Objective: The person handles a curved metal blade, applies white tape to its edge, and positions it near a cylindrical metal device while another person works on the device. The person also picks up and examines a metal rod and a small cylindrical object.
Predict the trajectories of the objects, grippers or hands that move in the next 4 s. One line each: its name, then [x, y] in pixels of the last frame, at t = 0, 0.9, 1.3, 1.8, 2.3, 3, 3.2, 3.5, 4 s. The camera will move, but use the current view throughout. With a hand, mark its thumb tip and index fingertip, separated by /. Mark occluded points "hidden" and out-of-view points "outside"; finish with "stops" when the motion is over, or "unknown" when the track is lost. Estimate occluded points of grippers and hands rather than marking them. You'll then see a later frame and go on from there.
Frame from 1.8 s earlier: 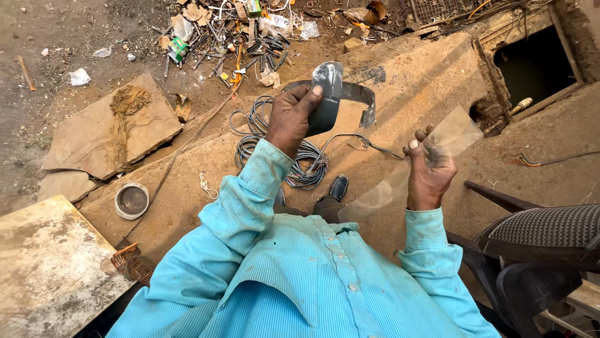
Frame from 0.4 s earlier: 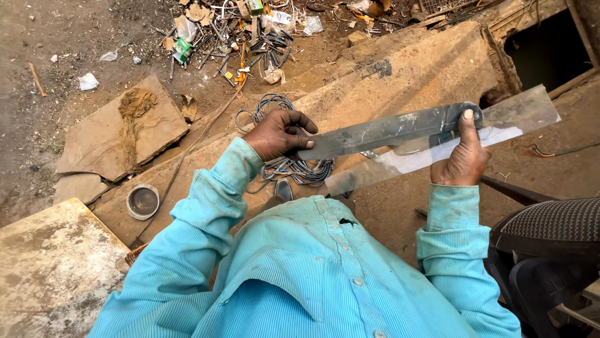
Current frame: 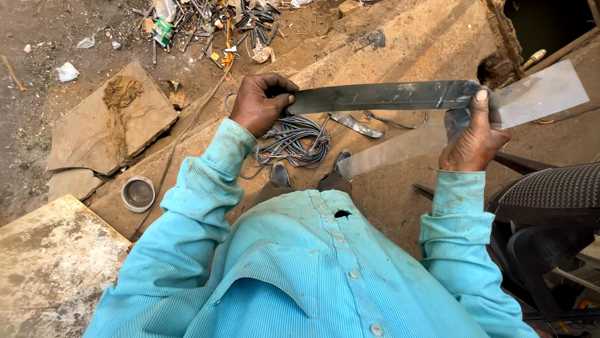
clear plastic strip: [459, 127] [446, 173] [383, 165] [370, 172] [406, 108] [428, 103] [418, 114] [400, 124] [384, 131]
dark curled strip: [380, 97] [271, 123] [272, 96] stops
dark curved strip with white patches: [356, 125] [356, 125] [356, 125] [350, 131] [379, 100] [416, 72] [401, 78] [387, 105] [379, 85]
left hand: [290, 101]/[295, 94] [272, 158]/[260, 149] [337, 129]/[325, 126] [340, 130]/[339, 130] [366, 129]/[367, 126] [375, 123]/[374, 113] [371, 119]/[371, 112] [360, 112]/[361, 111] [334, 113]/[346, 117]
right hand: [481, 96]/[485, 90] [472, 160]/[461, 159] [393, 157]/[383, 159] [376, 159]/[370, 163] [395, 108]/[386, 104] [399, 102]/[396, 98] [398, 105]/[394, 99] [394, 110]/[379, 101] [372, 122]/[359, 111]

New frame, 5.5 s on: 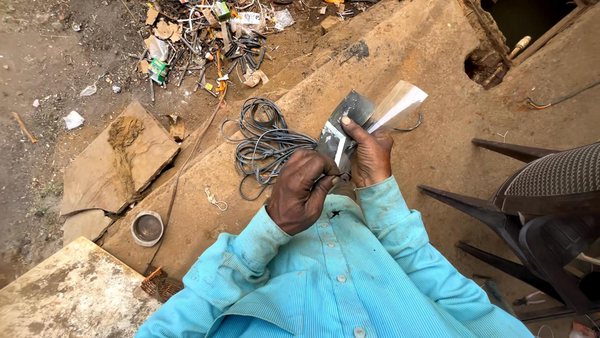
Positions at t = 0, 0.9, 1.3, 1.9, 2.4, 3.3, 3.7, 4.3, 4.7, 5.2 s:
clear plastic strip: [389, 113] [379, 141] [388, 152] [397, 138] [415, 122] [443, 125] [439, 136] [473, 171] [540, 245] [572, 305]
dark curved strip with white patches: [343, 127] [368, 110] [357, 125] [340, 129] [352, 131] [363, 130] [357, 138] [380, 165] [437, 219] [495, 256]
left hand: [335, 179]/[332, 175] [341, 154]/[340, 135] [336, 146]/[336, 145] [342, 136]/[345, 141] [346, 136]/[344, 140] [221, 116]/[226, 104] [219, 114]/[225, 107] [270, 135]/[271, 124] [377, 177]/[370, 164] [487, 238]/[463, 244]
right hand: [348, 123]/[352, 113] [383, 113]/[379, 101] [387, 125]/[383, 125] [353, 147]/[362, 130] [365, 132]/[373, 124] [436, 95]/[448, 88] [434, 107]/[447, 99] [483, 135]/[494, 128] [548, 215]/[565, 208] [591, 283]/outside

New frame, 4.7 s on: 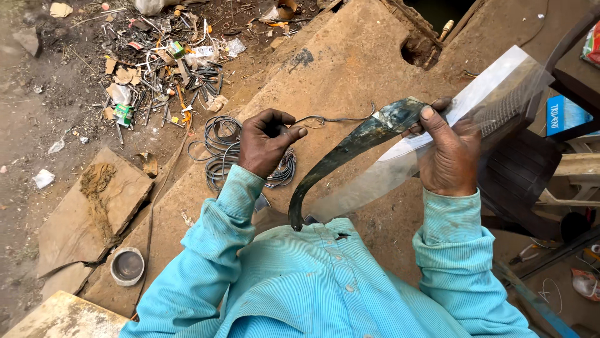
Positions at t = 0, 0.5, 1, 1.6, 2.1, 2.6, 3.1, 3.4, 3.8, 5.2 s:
clear plastic strip: [431, 141] [480, 193] [487, 245] [563, 290] outside outside outside outside outside outside
dark curved strip with white patches: [349, 146] [412, 172] [438, 216] [494, 263] [537, 308] [551, 317] [563, 306] [553, 306] outside outside
left hand: [302, 132]/[295, 123] [405, 160]/[389, 173] [336, 196]/[330, 194] [472, 262]/[492, 253] [494, 286]/[553, 289] [510, 308]/[498, 299] [390, 167]/[393, 169] [463, 255]/[478, 246] [458, 244]/[451, 245] [530, 284]/[523, 289]
right hand: [427, 112]/[439, 103] [485, 166]/[494, 152] [519, 223]/[536, 230] [522, 270]/[532, 267] [568, 332]/[582, 336] outside outside outside outside outside

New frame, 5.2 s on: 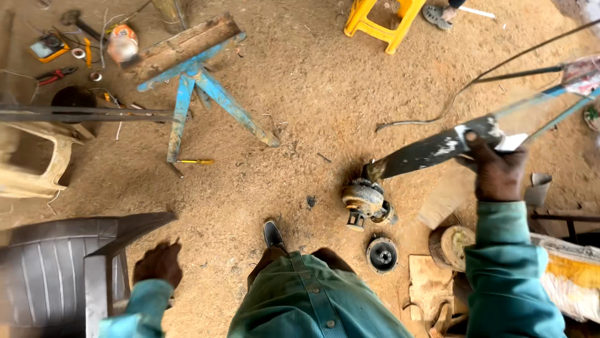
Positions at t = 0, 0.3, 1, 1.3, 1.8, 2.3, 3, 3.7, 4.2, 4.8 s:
clear plastic strip: [487, 155] [405, 144] [441, 112] [453, 106] [428, 101] [378, 90] [317, 114] [361, 130] [381, 75] [404, 12]
dark curved strip with white patches: [433, 150] [375, 141] [300, 42] [381, 68] [375, 66] [349, 67] [323, 94] [331, 96] [309, 71] [302, 19]
left hand: [170, 257]/[179, 241] [343, 165]/[331, 132] [363, 53]/[359, 57] [374, 57]/[368, 56] [368, 53]/[369, 49] [345, 52]/[348, 55] [324, 73]/[327, 72] [333, 82]/[337, 78] [374, 69]/[370, 70] outside
right hand: [472, 134]/[480, 128] [391, 129]/[388, 124] [397, 83]/[385, 95] [402, 85]/[397, 101] [393, 82]/[384, 94] [366, 78]/[354, 82] [344, 106]/[337, 112] [357, 108]/[354, 105] [381, 74]/[373, 87] [374, 5]/[366, 20]

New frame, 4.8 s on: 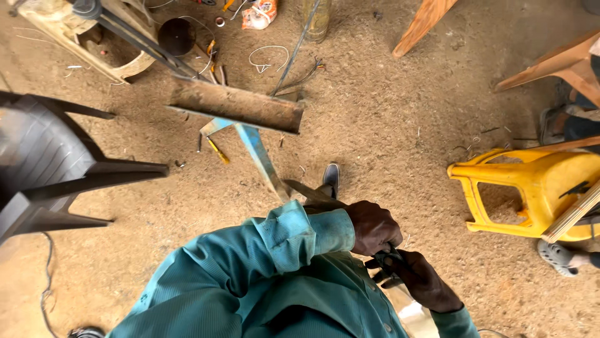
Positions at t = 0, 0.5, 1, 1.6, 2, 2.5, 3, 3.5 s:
clear plastic strip: [405, 305] [514, 186] [558, 29] outside outside outside outside outside
dark curved strip with white patches: [319, 197] [424, 106] outside outside outside outside outside outside
left hand: [386, 248]/[382, 247] [378, 71]/[363, 69] [277, 39]/[272, 41] outside outside outside outside outside
right hand: [392, 261]/[377, 257] [473, 154]/[459, 162] outside outside outside outside outside outside

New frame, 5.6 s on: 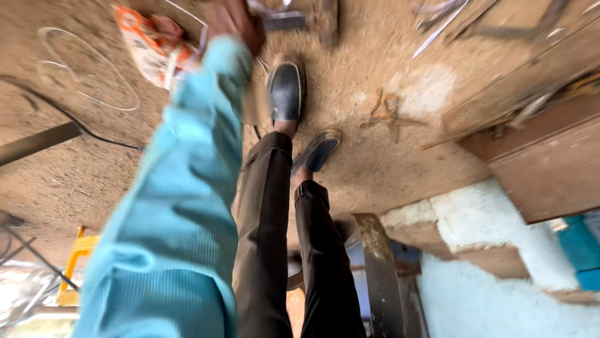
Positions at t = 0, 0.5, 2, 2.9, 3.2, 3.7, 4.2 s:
dark curved strip with white patches: [380, 272] outside outside outside outside outside outside
left hand: [278, 46]/[263, 26] outside outside outside outside outside outside
right hand: [420, 322]/[411, 328] outside outside outside outside outside outside

